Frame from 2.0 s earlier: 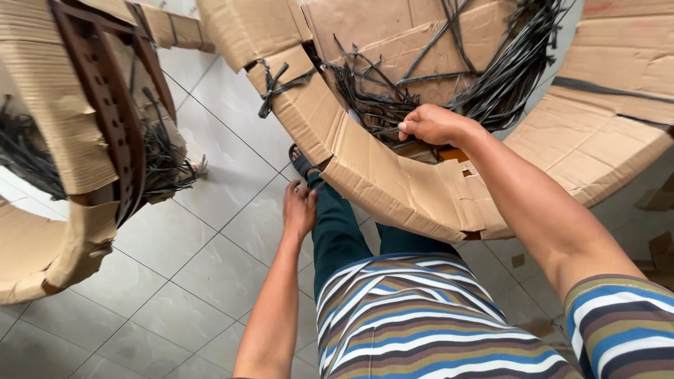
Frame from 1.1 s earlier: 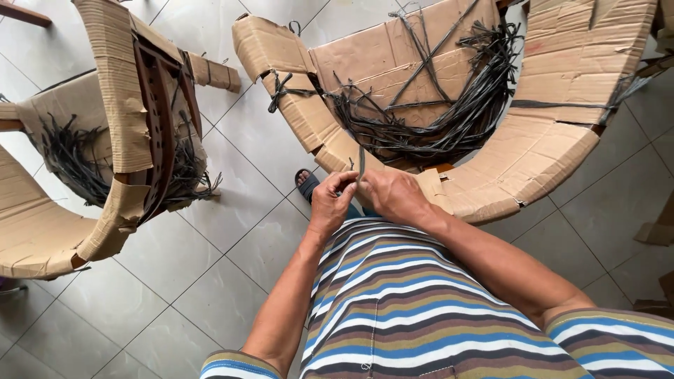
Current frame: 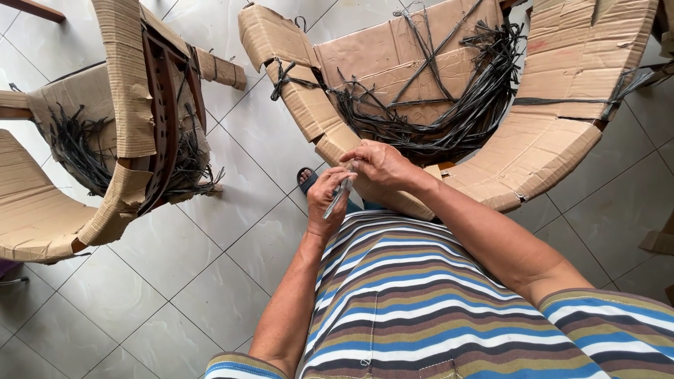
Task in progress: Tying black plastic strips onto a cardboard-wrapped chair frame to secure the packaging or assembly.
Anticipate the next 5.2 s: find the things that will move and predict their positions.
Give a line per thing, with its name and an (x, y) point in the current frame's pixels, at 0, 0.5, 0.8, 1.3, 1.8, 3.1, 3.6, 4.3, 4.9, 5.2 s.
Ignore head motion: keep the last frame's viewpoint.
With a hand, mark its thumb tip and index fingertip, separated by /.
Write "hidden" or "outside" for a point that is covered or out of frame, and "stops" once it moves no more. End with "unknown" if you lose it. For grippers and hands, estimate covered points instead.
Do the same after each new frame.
black plastic strip: (342, 187) (346, 195) (329, 185) (352, 159) (355, 153) (343, 168) (347, 171) (360, 156) (351, 156) (352, 158)
left hand: (351, 177)/(355, 175) (358, 184)/(360, 187) (338, 176)/(346, 176) (339, 161)/(345, 164) (344, 154)/(344, 166) (331, 159)/(327, 152) (350, 175)/(339, 182) (343, 167)/(348, 174) (354, 161)/(357, 160) (356, 162)/(359, 161)
right hand: (351, 162)/(341, 159) (350, 180)/(345, 186) (339, 164)/(341, 172) (361, 152)/(358, 164) (370, 149)/(364, 125) (348, 169)/(352, 167) (346, 169)/(353, 169) (392, 147)/(396, 150) (359, 134)/(351, 135) (353, 155)/(349, 157)

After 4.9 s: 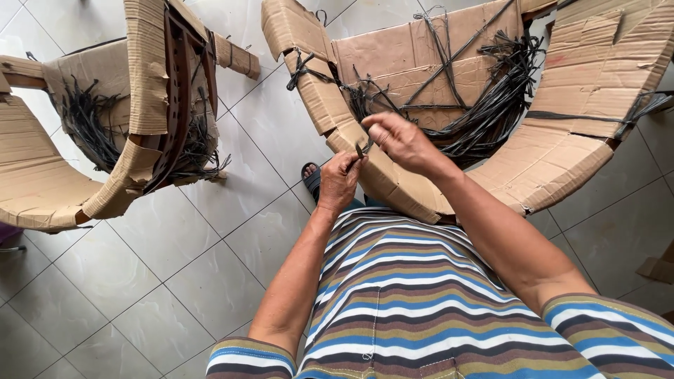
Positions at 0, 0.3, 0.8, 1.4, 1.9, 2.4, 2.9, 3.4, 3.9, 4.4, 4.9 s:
black plastic strip: (362, 151) (362, 153) (344, 141) (343, 152) (351, 156) (354, 158) (353, 157) (351, 158) (354, 160) stops
left hand: (363, 157)/(367, 156) (366, 158)/(368, 157) (351, 150)/(346, 141) (357, 164)/(345, 141) (351, 164)/(345, 142) (355, 163)/(355, 159) (354, 161)/(351, 163) (351, 171)/(349, 173) (349, 178)/(345, 182) (358, 168)/(353, 174) (354, 181)/(352, 185)
right hand: (373, 129)/(364, 130) (363, 151)/(359, 152) (358, 159)/(360, 156) (360, 153)/(356, 153) (359, 155)/(360, 157) (356, 158)/(359, 162) (357, 159)/(359, 161) (357, 156)/(358, 156) (359, 148)/(361, 149) (360, 150)/(362, 150) (362, 148)/(366, 150)

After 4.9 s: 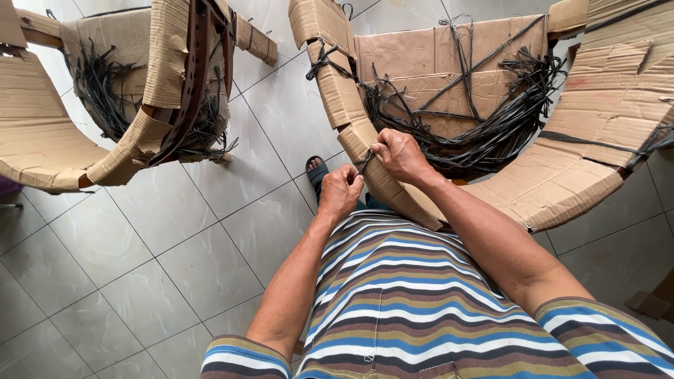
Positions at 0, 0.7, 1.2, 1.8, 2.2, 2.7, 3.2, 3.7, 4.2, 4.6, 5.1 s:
cardboard-wrapped curved-back chair: (458, 122) (465, 126) (466, 131) (455, 140) (463, 135) (472, 114) (462, 104) (466, 99) (463, 115) stops
black plastic strip: hidden hidden hidden hidden hidden hidden (398, 98) (420, 76) (552, 68) (501, 191) (488, 196)
left hand: (360, 179)/(358, 182) (321, 238)/(316, 241) (334, 215)/(331, 216) (327, 301)/(327, 302) (350, 239)/(341, 236) (389, 176)/(375, 184) (390, 172)/(380, 186) (391, 167)/(381, 182) (421, 172)/(376, 177) (499, 176)/(499, 162) (428, 198)/(444, 200)
right hand: (372, 146)/(376, 149) (408, 217)/(410, 193) (411, 223)/(414, 199) (405, 223)/(411, 196) (407, 220)/(413, 194) (433, 196)/(421, 180) (409, 126)/(401, 109) (433, 93)/(424, 88) (604, 102)/(557, 94) (525, 190)/(509, 183) (534, 181)/(533, 188)

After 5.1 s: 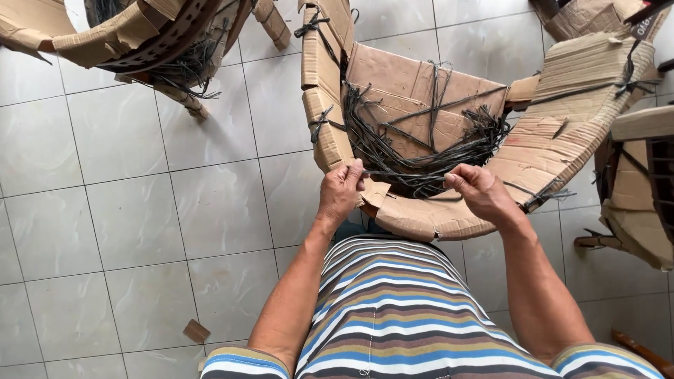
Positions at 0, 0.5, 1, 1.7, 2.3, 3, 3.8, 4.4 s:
black plastic strip: (405, 177) (370, 194) (404, 196) (387, 177) (299, 182) (361, 170) (343, 163) (342, 160)
left hand: (355, 159)/(369, 170) (354, 180)/(359, 194) (321, 186)/(325, 191) (329, 188)/(333, 195) (272, 200)/(274, 209) (359, 166)/(359, 177) (342, 171)/(343, 169) (327, 158)/(327, 159)
right hand: (445, 176)/(443, 185) (388, 197)/(380, 197) (394, 147)/(393, 151) (364, 158)/(367, 165) (405, 147)/(404, 159) (341, 183)/(338, 174) (344, 164)/(340, 170) (373, 152)/(368, 145)

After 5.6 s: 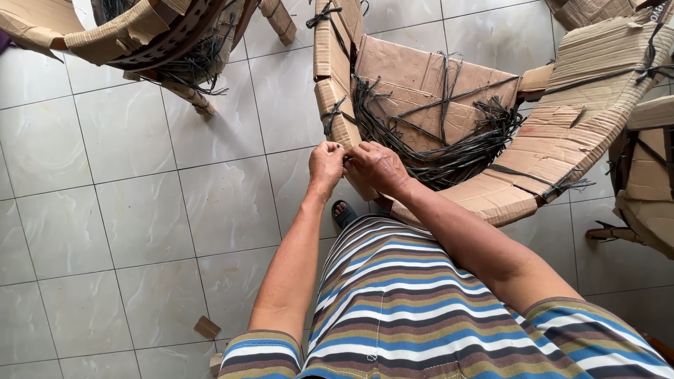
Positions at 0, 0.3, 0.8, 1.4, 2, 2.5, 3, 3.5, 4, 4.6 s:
black plastic strip: (347, 157) (349, 159) (351, 155) (364, 153) (358, 148) (349, 146) (349, 143) (350, 150) stops
left hand: (342, 151)/(343, 154) (338, 152)/(335, 146) (344, 162)/(342, 164) (350, 155)/(353, 159) (359, 152)/(357, 153) (350, 146)/(347, 144) (352, 158)/(340, 139) (348, 159)/(341, 137) (347, 157)/(348, 157) (350, 159)/(348, 161)
right hand: (352, 163)/(351, 155) (353, 159)/(354, 159) (351, 154)/(353, 154) (378, 147)/(379, 152) (368, 129)/(360, 128) (354, 148)/(354, 148) (353, 149)/(353, 146) (357, 155)/(357, 154) (353, 152)/(352, 157) (352, 153)/(352, 154)

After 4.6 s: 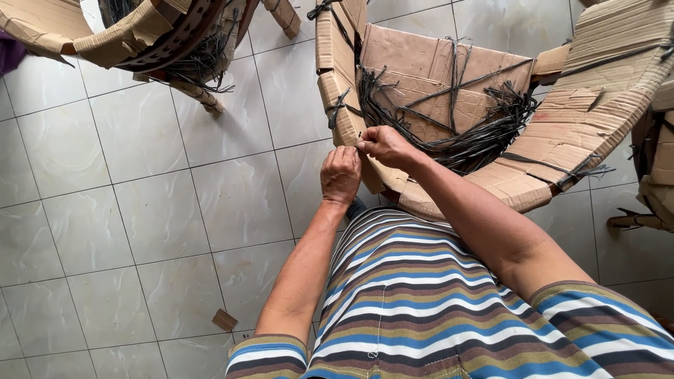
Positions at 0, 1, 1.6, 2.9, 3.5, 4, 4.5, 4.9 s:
cardboard-wrapped curved-back chair: (442, 123) (443, 122) (448, 130) (481, 110) (481, 109) (487, 111) (464, 114) (451, 125)
left hand: (355, 152)/(354, 154) (383, 163)/(365, 164) (382, 167)/(364, 167) (375, 152)/(366, 171) (375, 171)/(357, 186) (428, 197)/(401, 217) (426, 205)/(411, 219) (424, 202)/(409, 217)
right hand: (357, 145)/(358, 147) (389, 204)/(397, 180) (398, 215)/(410, 192) (564, 293)/(556, 291) outside (606, 88)/(595, 82) (504, 136)/(497, 136) (469, 166)/(464, 169)

